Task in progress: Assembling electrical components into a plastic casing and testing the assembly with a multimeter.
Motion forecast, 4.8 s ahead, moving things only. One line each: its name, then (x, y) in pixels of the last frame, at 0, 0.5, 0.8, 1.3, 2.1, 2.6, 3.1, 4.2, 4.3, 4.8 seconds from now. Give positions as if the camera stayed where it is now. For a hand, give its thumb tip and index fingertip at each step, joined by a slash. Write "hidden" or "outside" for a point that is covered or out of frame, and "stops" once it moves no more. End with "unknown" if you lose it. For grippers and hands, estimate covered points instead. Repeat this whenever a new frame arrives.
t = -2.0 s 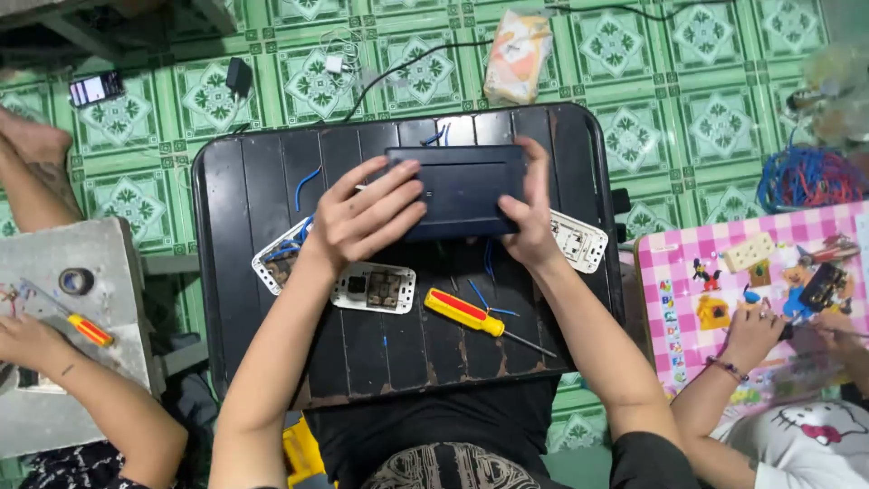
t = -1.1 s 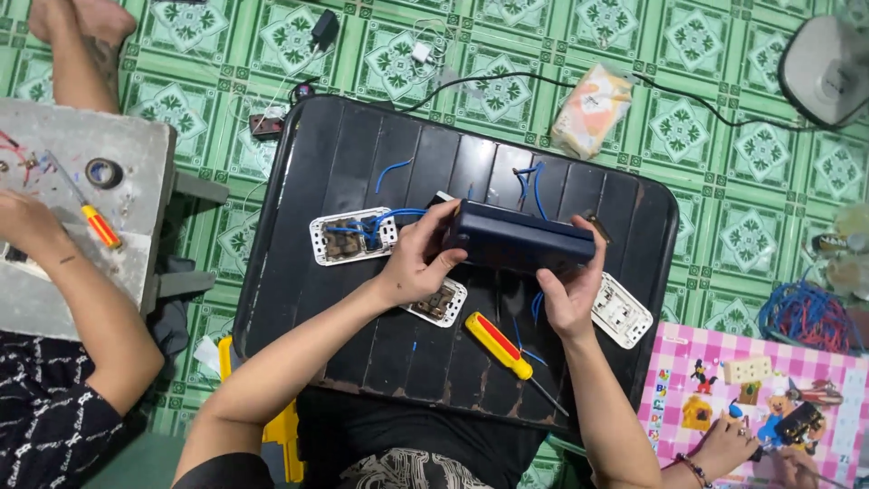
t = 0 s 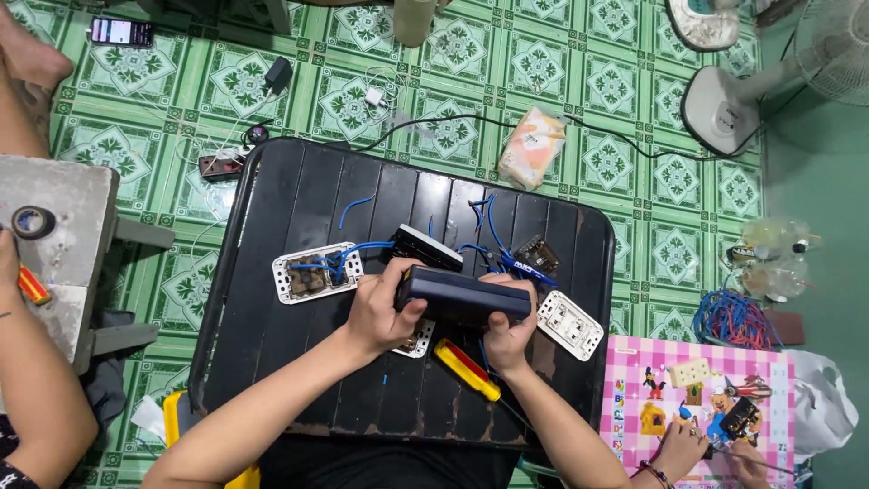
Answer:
dark blue plastic casing: (466, 297) (477, 294) (476, 295) (463, 279) (452, 291) (471, 282) (472, 274) (437, 212) (429, 201) (458, 241)
small green screwdriver: hidden hidden hidden hidden hidden hidden hidden (462, 305) (462, 305) (517, 305)
left hand: (425, 307)/(425, 272) (434, 306)/(422, 262) (431, 313)/(420, 275) (405, 263)/(409, 272) (401, 263)/(395, 278) (437, 340)/(429, 231) (445, 325)/(429, 225) (425, 278)/(364, 190) (420, 268)/(354, 187) (442, 301)/(398, 208)
right hand: (501, 315)/(494, 294) (515, 307)/(512, 276) (516, 304)/(525, 265) (500, 295)/(513, 268) (458, 316)/(468, 296) (511, 286)/(500, 268) (501, 296)/(503, 269) (481, 288)/(501, 254) (467, 292)/(474, 278) (457, 302)/(474, 304)

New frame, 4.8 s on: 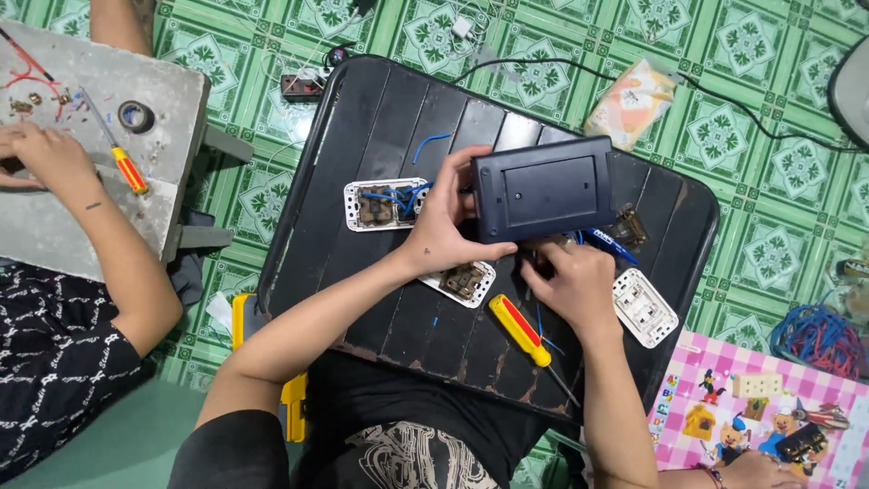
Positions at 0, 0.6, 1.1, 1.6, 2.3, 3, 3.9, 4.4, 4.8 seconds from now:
dark blue plastic casing: (543, 189) (555, 223) (550, 298) (543, 290) (544, 285) (551, 280) stops
small green screwdriver: (594, 271) (690, 285) (665, 239) (629, 238) (605, 239) (568, 274) (567, 298) (542, 305) (565, 306)
left hand: (512, 251)/(484, 143) (513, 270)/(508, 179) (509, 329)/(550, 251) (507, 330)/(540, 247) (504, 323)/(547, 245) (509, 313)/(554, 249) (507, 308)/(538, 278) (507, 308)/(541, 279) (512, 309)/(546, 264)
right hand: (523, 256)/(540, 263) (689, 312)/(698, 301) (669, 268)/(676, 239) (640, 252)/(637, 234) (585, 246)/(608, 238) (554, 272)/(577, 246) (559, 281)/(550, 282) stops

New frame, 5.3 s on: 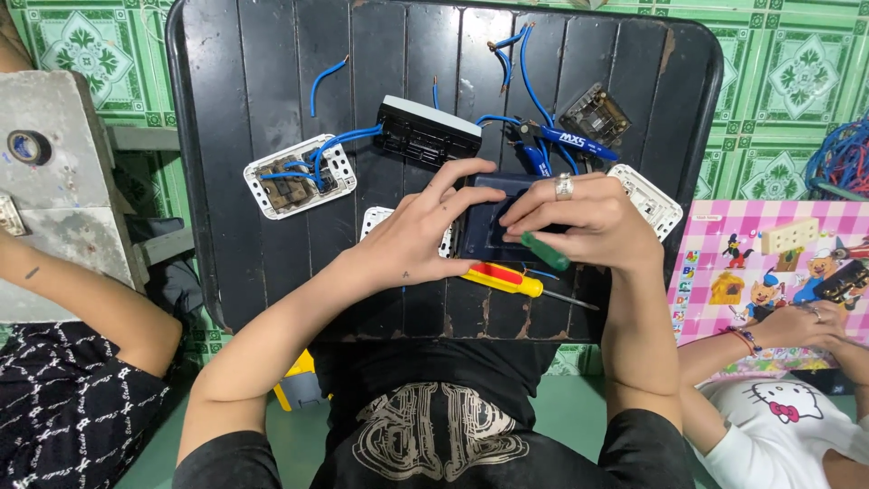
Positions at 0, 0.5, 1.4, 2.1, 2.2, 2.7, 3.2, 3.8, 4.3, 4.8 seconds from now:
dark blue plastic casing: (513, 219) (512, 219) (519, 228) (509, 242) (509, 241) (509, 242) (532, 258) (507, 257) (511, 239) (512, 240)
small green screwdriver: (539, 246) (533, 249) (532, 173) (531, 191) stops
large yellow and red screwdriver: (516, 283) (516, 283) (516, 283) (516, 283) (514, 273) (539, 403) (689, 218) (579, 245) (607, 240) (598, 271)
left hand: (477, 264)/(501, 199) (476, 265)/(500, 201) (465, 273)/(493, 212) (467, 275)/(491, 207) (469, 276)/(492, 211) (465, 281)/(493, 213) (469, 288)/(507, 226) (473, 300)/(503, 221) (474, 277)/(502, 211) (468, 275)/(497, 212)
right hand: (510, 229)/(513, 238) (503, 228)/(519, 236) (553, 148)/(563, 157) (524, 307)/(544, 288) (531, 293)/(546, 281) (546, 430)/(545, 389) (600, 257)/(712, 182) (529, 258)/(574, 212) (571, 258)/(621, 212) (552, 277)/(609, 240)

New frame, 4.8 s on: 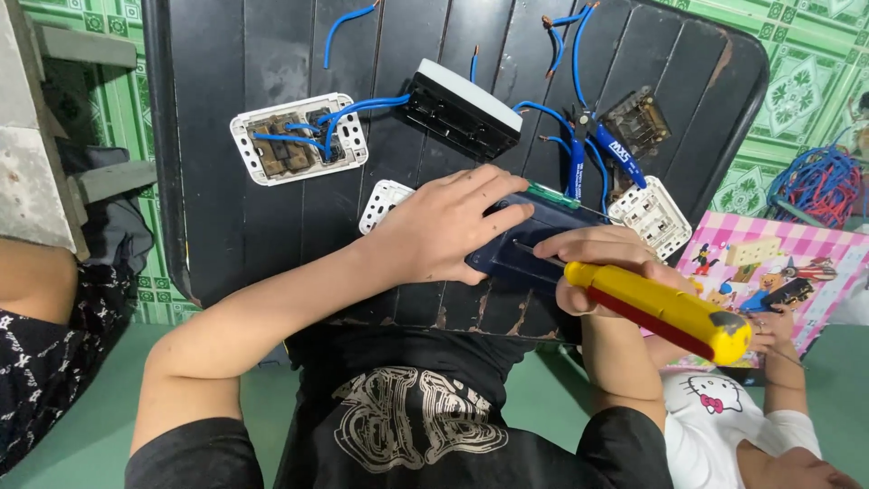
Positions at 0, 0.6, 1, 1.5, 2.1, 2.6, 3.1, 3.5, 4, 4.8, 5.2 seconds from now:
large yellow and red screwdriver: (631, 300) (629, 300) (581, 304) (558, 319) (549, 332) (592, 310) (594, 309) (581, 324) (595, 317) (584, 299) (603, 294)
left hand: (477, 274)/(523, 215) (479, 274)/(526, 212) (481, 272)/(527, 206) (479, 278)/(542, 207) (484, 279)/(533, 209) stops
right hand: (575, 295)/(646, 269) (563, 302)/(646, 271) (535, 302)/(534, 260) (529, 299)/(515, 275) (536, 289)/(516, 281) (535, 289)/(517, 282) (549, 279)/(522, 267) (521, 284)/(520, 267) (527, 284)/(528, 271) (527, 287)/(523, 263) (530, 291)/(533, 273)

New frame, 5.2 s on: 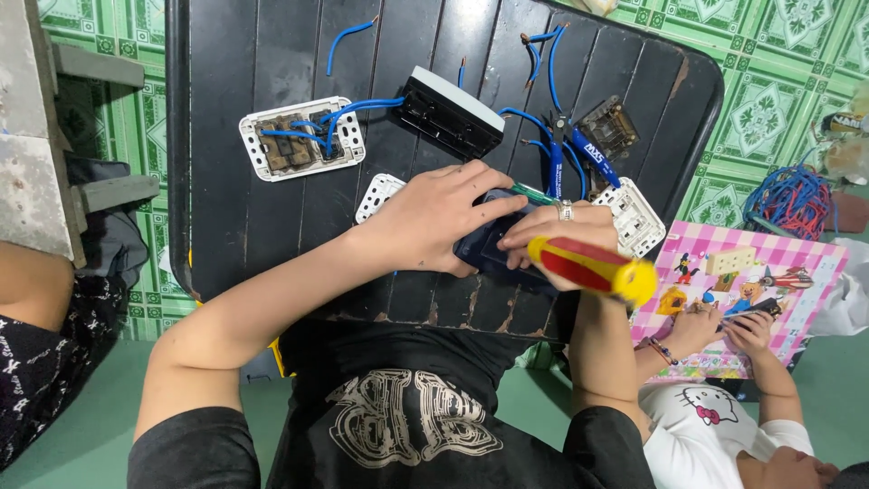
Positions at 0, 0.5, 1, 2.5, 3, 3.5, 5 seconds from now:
large yellow and red screwdriver: (577, 264) (568, 282) (570, 263) (567, 279) (549, 284) (562, 271) (588, 288)
right hand: (513, 268)/(516, 251) (514, 267)/(511, 249) (505, 266)/(510, 247) (530, 264)/(522, 253) (511, 272)/(507, 250) (524, 288)/(514, 246) (530, 285)/(511, 247)

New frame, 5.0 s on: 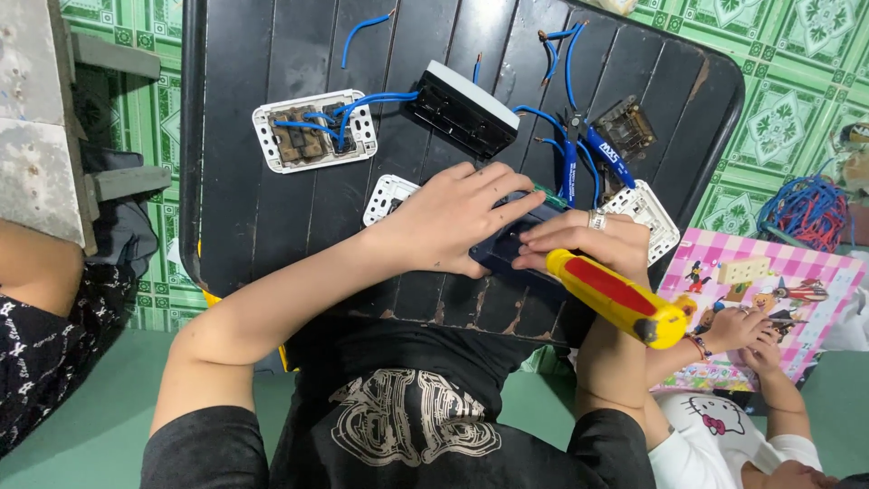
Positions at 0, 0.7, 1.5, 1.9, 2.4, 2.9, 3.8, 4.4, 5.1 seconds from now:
large yellow and red screwdriver: (603, 289) (584, 297) (603, 275) (579, 298) (607, 281) (592, 289) (580, 276) (583, 269) (596, 261)
right hand: (543, 285)/(525, 245) (526, 268)/(534, 250) (538, 276)/(524, 236) (523, 272)/(517, 254) (536, 271)/(535, 242) (530, 281)/(527, 249) (526, 267)/(531, 257) (525, 266)/(518, 251) (521, 257)/(519, 245)

